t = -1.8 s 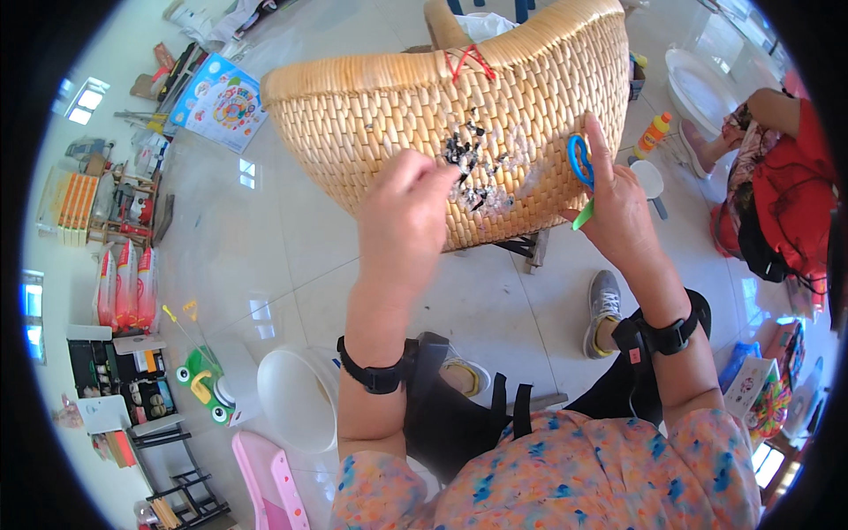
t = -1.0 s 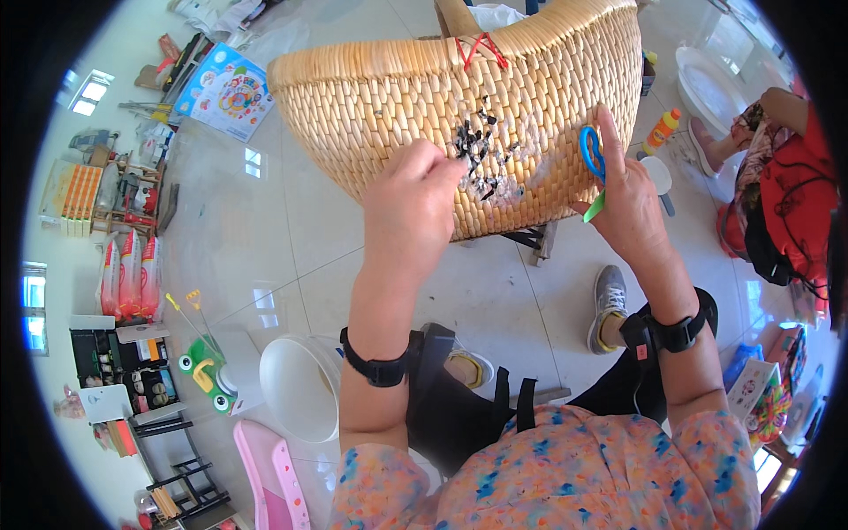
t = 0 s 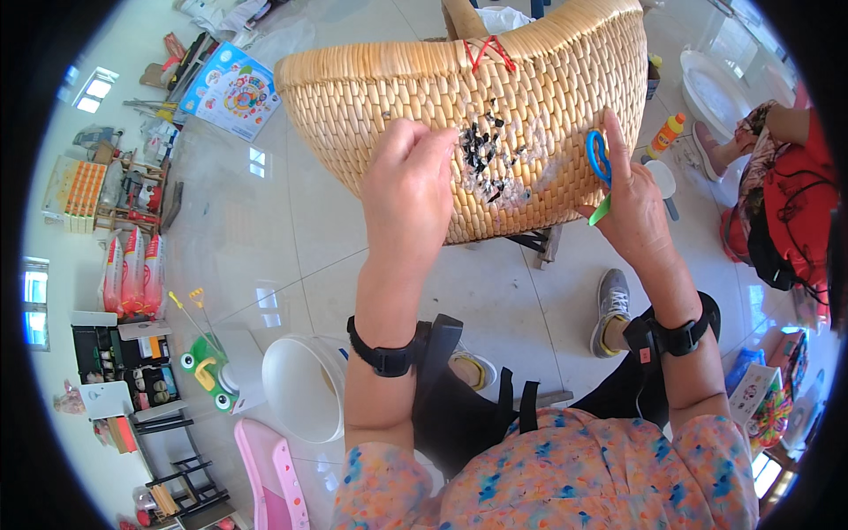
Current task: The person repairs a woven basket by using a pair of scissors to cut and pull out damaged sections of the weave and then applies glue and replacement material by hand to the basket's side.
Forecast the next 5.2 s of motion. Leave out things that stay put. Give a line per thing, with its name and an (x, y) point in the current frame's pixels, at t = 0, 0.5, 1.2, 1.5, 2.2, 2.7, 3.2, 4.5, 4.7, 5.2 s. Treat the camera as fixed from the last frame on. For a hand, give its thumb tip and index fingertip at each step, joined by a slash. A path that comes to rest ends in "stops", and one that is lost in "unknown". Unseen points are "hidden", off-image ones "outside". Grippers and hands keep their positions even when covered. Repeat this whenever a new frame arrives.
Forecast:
left hand: (450, 153)/(455, 140) (456, 152)/(464, 140) (464, 157)/(472, 146) (464, 158)/(470, 146) (442, 158)/(447, 144) (451, 166)/(457, 154) (448, 170)/(453, 159) (447, 168)/(451, 160) (460, 179)/(462, 170) (460, 175)/(464, 165)

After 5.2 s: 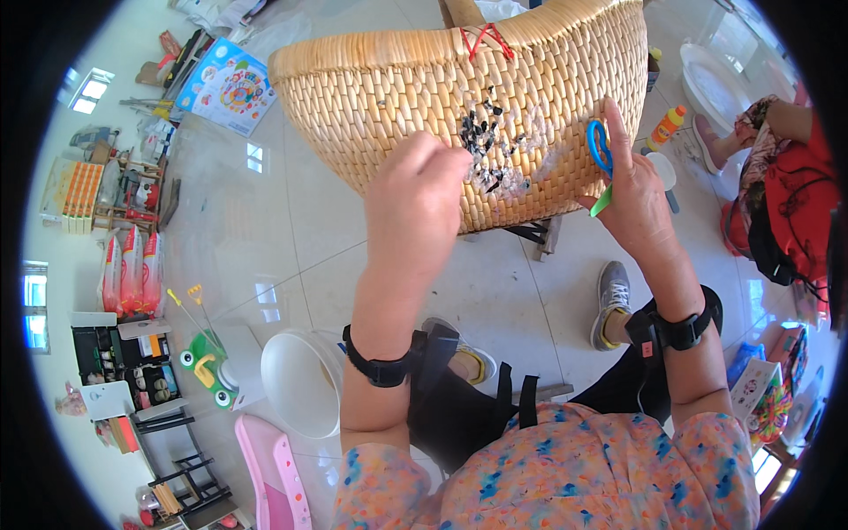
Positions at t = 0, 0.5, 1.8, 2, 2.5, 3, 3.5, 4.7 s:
left hand: (456, 165)/(460, 155) (462, 183)/(466, 177) (451, 179)/(453, 172) (449, 185)/(451, 177) (448, 187)/(450, 182) (445, 191)/(447, 184) (447, 188)/(448, 183) (457, 192)/(459, 184)

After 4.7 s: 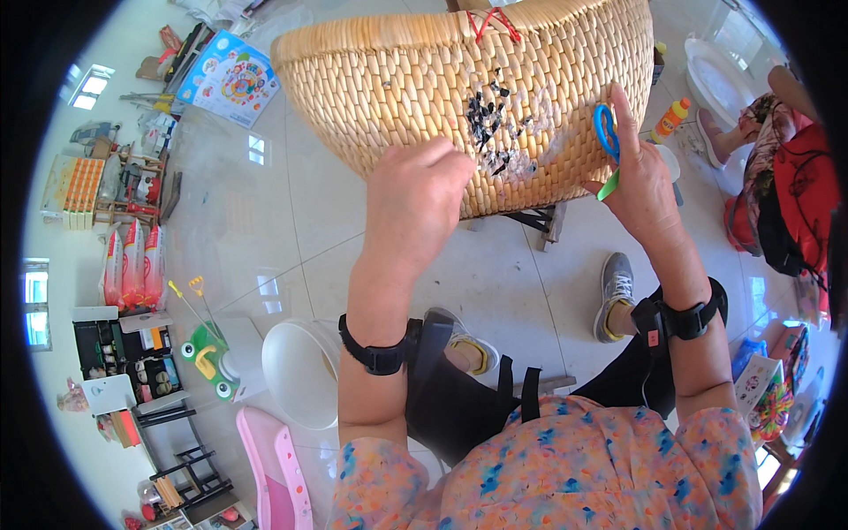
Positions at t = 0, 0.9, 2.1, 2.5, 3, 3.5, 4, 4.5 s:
left hand: (461, 176)/(463, 168) (460, 175)/(464, 167) (470, 167)/(473, 160) (477, 173)/(482, 167) (480, 176)/(483, 172) (482, 170)/(488, 163) (476, 164)/(482, 156) (469, 165)/(472, 158)

